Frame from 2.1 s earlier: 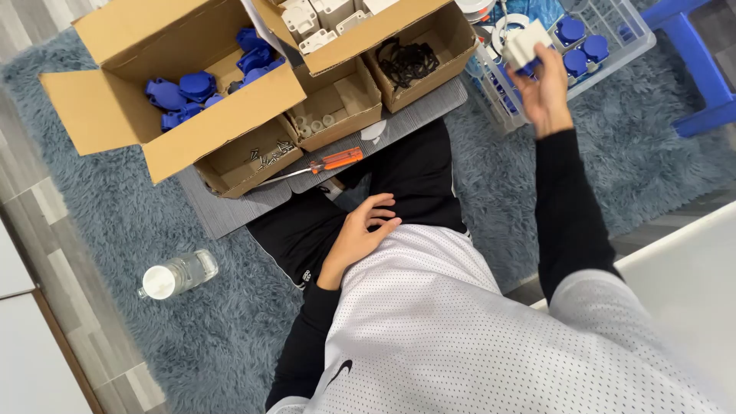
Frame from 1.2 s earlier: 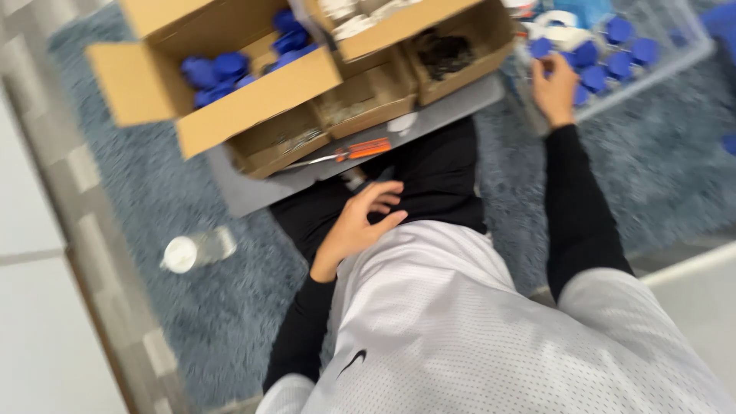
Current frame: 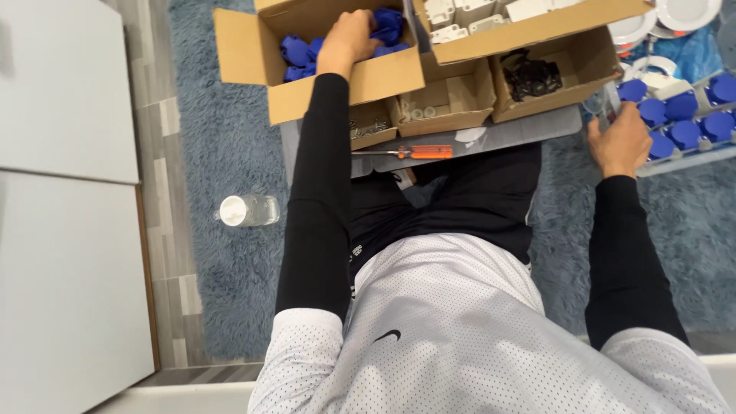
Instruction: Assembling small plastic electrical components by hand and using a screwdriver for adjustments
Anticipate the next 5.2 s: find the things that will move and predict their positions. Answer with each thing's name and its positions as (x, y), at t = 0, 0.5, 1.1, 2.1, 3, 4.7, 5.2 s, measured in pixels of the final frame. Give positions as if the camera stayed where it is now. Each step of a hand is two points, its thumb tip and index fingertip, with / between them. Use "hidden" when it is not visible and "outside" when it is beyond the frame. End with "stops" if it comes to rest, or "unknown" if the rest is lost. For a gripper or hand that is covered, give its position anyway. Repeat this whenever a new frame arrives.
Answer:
blue socket cover with black insert: hidden (358, 18) (416, 196) (438, 196) (430, 164) (428, 151) (433, 157)
orange-handled screwdriver: (412, 152) (412, 152) (414, 155) (349, 160) stops
left hand: (378, 46)/(375, 27) (368, 24)/(360, 4) (419, 221)/(397, 193) (447, 213)/(436, 193) (315, 151)/(307, 139) (444, 166)/(422, 148) (423, 167)/(438, 141)
right hand: (594, 117)/(617, 116) (609, 112)/(633, 100) (440, 159)/(437, 146) (415, 165)/(408, 151) (432, 177)/(432, 153) unknown

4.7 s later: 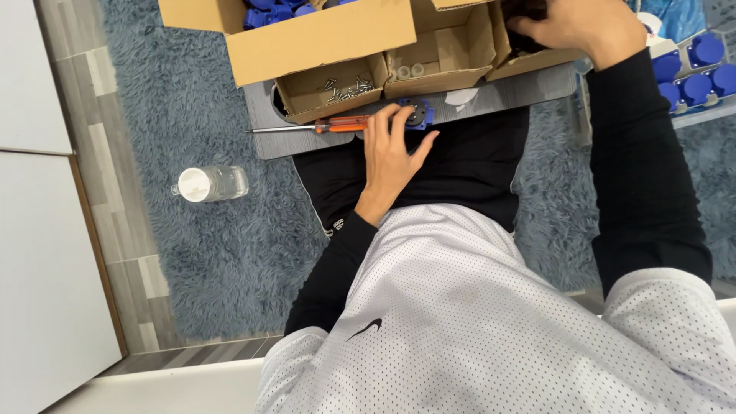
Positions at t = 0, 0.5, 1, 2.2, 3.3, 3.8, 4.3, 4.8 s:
left hand: (433, 131)/(410, 110) (410, 132)/(427, 103) (406, 129)/(414, 104) (408, 119)/(412, 116) (410, 122)/(413, 119) (408, 127)/(411, 128) (420, 138)/(413, 124) (430, 139)/(417, 102)

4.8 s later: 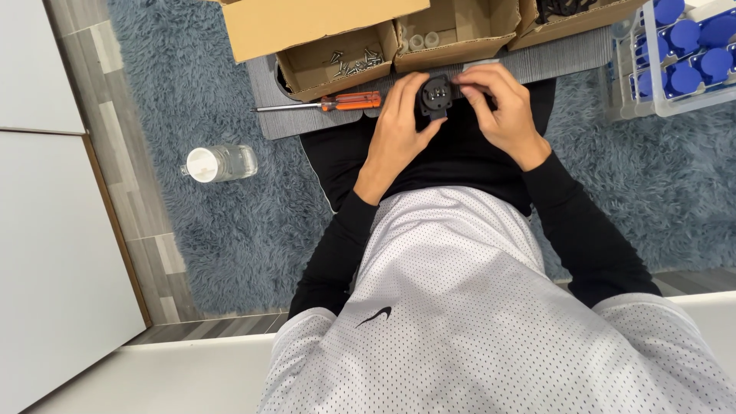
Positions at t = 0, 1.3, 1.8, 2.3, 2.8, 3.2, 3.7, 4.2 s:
blue socket cover with black insert: (436, 97) (438, 139) (436, 137) (416, 130) (405, 129) (419, 136) (435, 135) (437, 136)
black rubber gasket: (436, 97) (439, 141) (438, 137) (419, 130) (405, 130) (427, 132) (445, 126) hidden
white plastic socket housing: hidden hidden hidden hidden (500, 123) (464, 126) stops
left hand: (442, 119)/(427, 78) (454, 157)/(439, 116) (457, 157)/(436, 110) (432, 156)/(405, 108) (418, 155)/(390, 97) (439, 166)/(404, 109) (459, 165)/(419, 110) (462, 169)/(426, 116)

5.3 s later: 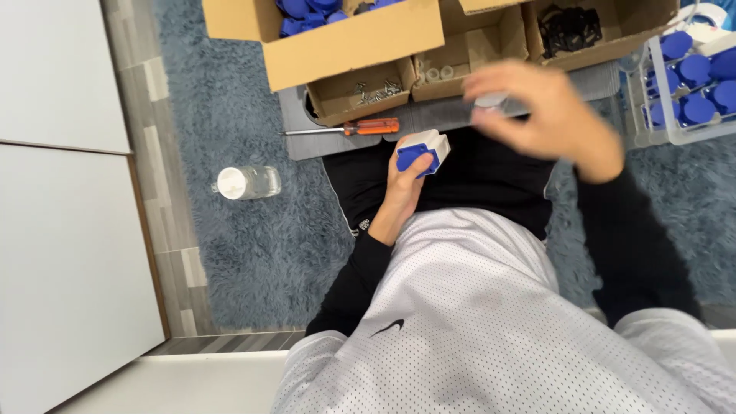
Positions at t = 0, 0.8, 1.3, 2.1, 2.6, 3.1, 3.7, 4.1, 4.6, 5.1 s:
blue socket cover with black insert: (416, 159) (419, 158) (419, 158) (419, 159) (424, 163) (445, 174) (438, 145) (446, 126) (432, 118) (432, 121)
white plastic socket housing: (430, 145) (434, 145) (433, 145) (429, 142) (429, 144) (442, 151) (440, 129) (445, 131) (432, 125) (431, 130)
translucent cable grommet: hidden hidden (468, 47) (456, 141) (455, 145) hidden hidden hidden hidden hidden
orange-handled screwdriver: (354, 128) (354, 128) (354, 128) (354, 128) (354, 128) (354, 128) (354, 128) (354, 128) (353, 127) (372, 155)
left hand: (430, 155)/(422, 138) (430, 152)/(429, 136) (429, 152)/(428, 136) (437, 156)/(420, 130) (446, 166)/(422, 129) (470, 185)/(435, 134) (461, 153)/(431, 112) (436, 152)/(411, 115) (377, 135)/(383, 119) (383, 161)/(396, 150)
right hand: (473, 117)/(464, 98) (436, 64)/(441, 58) (471, 57)/(472, 49) (459, 149)/(456, 138) (455, 150)/(453, 142) (465, 140)/(460, 138) (463, 152)/(465, 128) (446, 146)/(452, 101) (438, 138)/(441, 96) (454, 163)/(470, 122)

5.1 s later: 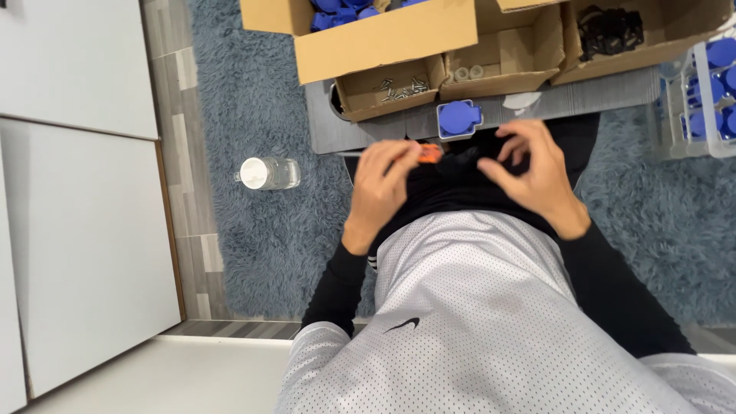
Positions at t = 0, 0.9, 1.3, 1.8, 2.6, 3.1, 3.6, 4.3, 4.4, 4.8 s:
orange-handled screwdriver: (397, 153) (449, 83) (444, 81) (500, 77) (521, 80) (526, 84) (551, 85) (507, 90) (503, 93) (506, 87)
left hand: (408, 160)/(422, 148) (498, 227)/(502, 212) (497, 228)/(503, 211) (412, 137)/(406, 124) (399, 87)/(400, 75) (406, 89)/(406, 80) (463, 129)/(457, 117) (481, 139)/(475, 117) stops
right hand: (480, 165)/(499, 123) (466, 88)/(468, 66) (457, 85)/(461, 62) (531, 72)/(554, 56) (571, 70)/(600, 51) (564, 81)/(606, 50) (561, 79)/(628, 32) (502, 89)/(518, 35) (509, 91)/(509, 38) (474, 92)/(505, 35)

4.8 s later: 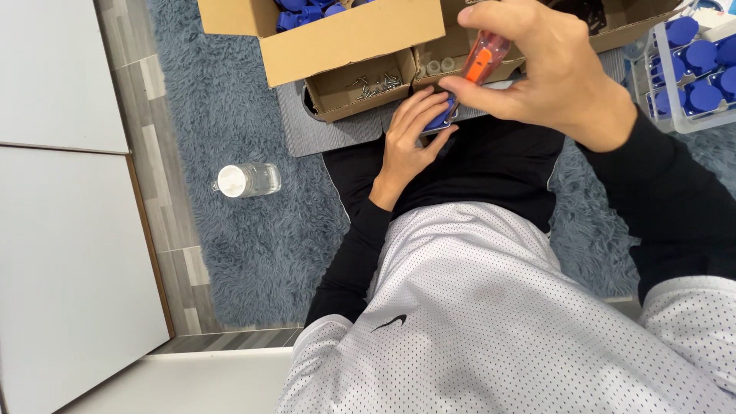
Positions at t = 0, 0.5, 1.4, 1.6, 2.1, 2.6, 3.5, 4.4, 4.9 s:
right hand: (443, 78)/(468, 18) (477, 77)/(448, 18) (491, 71)/(461, 10) (468, 80)/(462, 13) (432, 91)/(471, 21) (464, 84)/(455, 13) (481, 89)/(454, 28) (463, 94)/(456, 33) (442, 89)/(460, 31)

